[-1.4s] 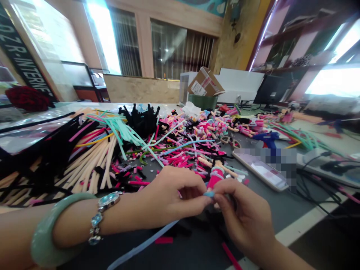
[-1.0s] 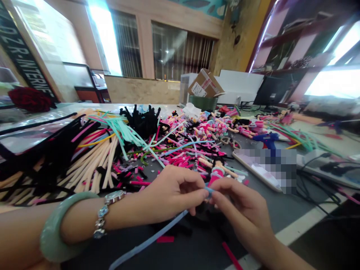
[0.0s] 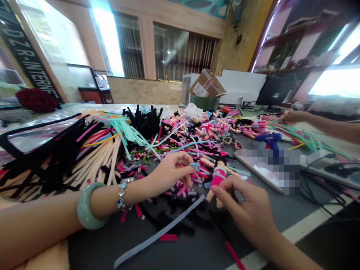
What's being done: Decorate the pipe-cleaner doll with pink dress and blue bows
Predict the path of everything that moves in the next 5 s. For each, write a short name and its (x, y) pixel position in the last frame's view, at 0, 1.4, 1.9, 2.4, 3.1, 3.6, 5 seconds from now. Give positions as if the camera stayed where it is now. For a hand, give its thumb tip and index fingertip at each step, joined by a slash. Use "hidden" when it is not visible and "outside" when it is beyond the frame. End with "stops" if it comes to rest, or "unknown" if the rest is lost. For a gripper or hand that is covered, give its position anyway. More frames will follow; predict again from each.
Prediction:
long light-blue pipe cleaner: (190, 143) (190, 143) (190, 143) (190, 143) (190, 143) (191, 143) (300, 187)
short blue pipe-cleaner piece: hidden hidden hidden (214, 179) (215, 184) (209, 187) hidden
left hand: (199, 169)/(193, 167) (173, 153)/(177, 152) (174, 154)/(178, 153) (174, 155)/(179, 155) (175, 147)/(176, 145) (173, 154)/(174, 151) (217, 196)/(210, 193)
right hand: (214, 186)/(216, 198) (219, 184)/(212, 180) (222, 177)/(219, 176) (220, 175)/(219, 175) (216, 177)/(215, 179) (213, 180)/(212, 181) (219, 190)/(219, 189)

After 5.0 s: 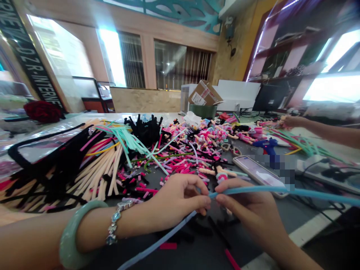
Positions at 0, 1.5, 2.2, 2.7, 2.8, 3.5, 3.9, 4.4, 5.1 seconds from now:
long light-blue pipe cleaner: (284, 191) (279, 147) (262, 154) (260, 162) (262, 159) (263, 160) stops
left hand: (215, 202)/(208, 200) (218, 223)/(189, 223) (208, 210)/(184, 207) (208, 206)/(211, 202) (208, 206)/(212, 202) (208, 204)/(211, 207) (207, 201)/(210, 197) (209, 203)/(209, 201) (211, 204)/(210, 201)
right hand: (216, 196)/(216, 195) (207, 203)/(207, 208) (212, 195)/(212, 202) (214, 193)/(213, 202) (214, 193)/(213, 202) (213, 197)/(213, 204) stops

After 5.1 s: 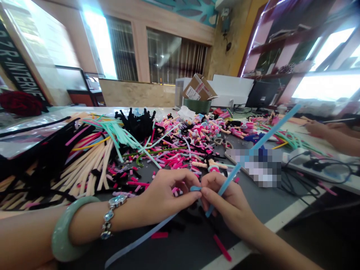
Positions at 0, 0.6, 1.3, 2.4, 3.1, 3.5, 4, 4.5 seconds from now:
long light-blue pipe cleaner: (251, 152) (253, 153) (254, 151) (253, 151) (261, 154) (203, 156) (186, 155) (182, 153)
short blue pipe-cleaner piece: (193, 188) (194, 187) (194, 185) (193, 185) (192, 181) (185, 171) (187, 173) (170, 143)
left hand: (200, 194)/(200, 191) (201, 192)/(201, 189) (201, 192)/(201, 186) (201, 191)/(197, 190) (201, 186)/(197, 187) (194, 173)/(192, 181) (196, 176)/(194, 180) (176, 144)/(174, 145)
right hand: (202, 187)/(203, 194) (202, 187)/(202, 194) (202, 186)/(203, 192) (202, 188)/(202, 193) (205, 181)/(204, 186) (207, 176)/(202, 183) (196, 184)/(204, 200) (201, 183)/(211, 197)

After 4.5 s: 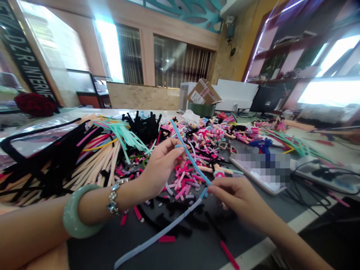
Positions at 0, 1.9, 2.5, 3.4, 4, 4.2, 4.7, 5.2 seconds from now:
long light-blue pipe cleaner: (190, 157) (159, 146) (158, 151) (184, 120) (186, 127) (188, 129) (206, 120) (190, 117)
scissors: (228, 149) (226, 154) (191, 175) (198, 154) (197, 154) (195, 153) (198, 157) (197, 155)
left hand: (185, 148)/(183, 149) (152, 110)/(147, 112) (157, 119)/(153, 119) (176, 144)/(174, 143) (177, 144)/(176, 142) (176, 144)/(172, 142) (178, 146)/(174, 145) (181, 150)/(177, 148)
right hand: (208, 188)/(218, 203) (227, 165)/(228, 155) (195, 194)/(199, 178) (191, 154)/(198, 159) (190, 155)/(201, 161) (190, 156)/(202, 162) (189, 160)/(198, 160) (189, 158)/(196, 163)

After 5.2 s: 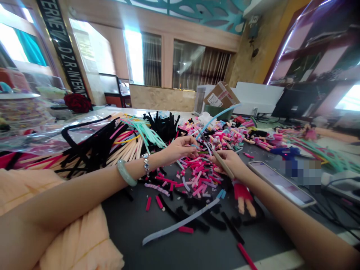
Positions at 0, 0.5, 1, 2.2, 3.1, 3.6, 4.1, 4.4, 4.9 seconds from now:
short blue pipe-cleaner piece: hidden (194, 146) (203, 162) (204, 159) (201, 161) stops
scissors: (217, 156) (218, 152) (222, 150) (219, 152) (216, 151) (210, 155) (211, 153) (213, 154) (214, 153)
left hand: (202, 149)/(197, 148) (198, 147)/(196, 147) (209, 165)/(206, 164) (207, 162)/(204, 161) (206, 166)/(202, 165) stops
right hand: (207, 159)/(213, 164) (210, 157)/(219, 161) (209, 160)/(217, 156) (212, 162)/(214, 158) (207, 164)/(210, 160) (206, 165)/(209, 164) (207, 165)/(210, 163) (208, 165)/(210, 162) (207, 163)/(212, 160)

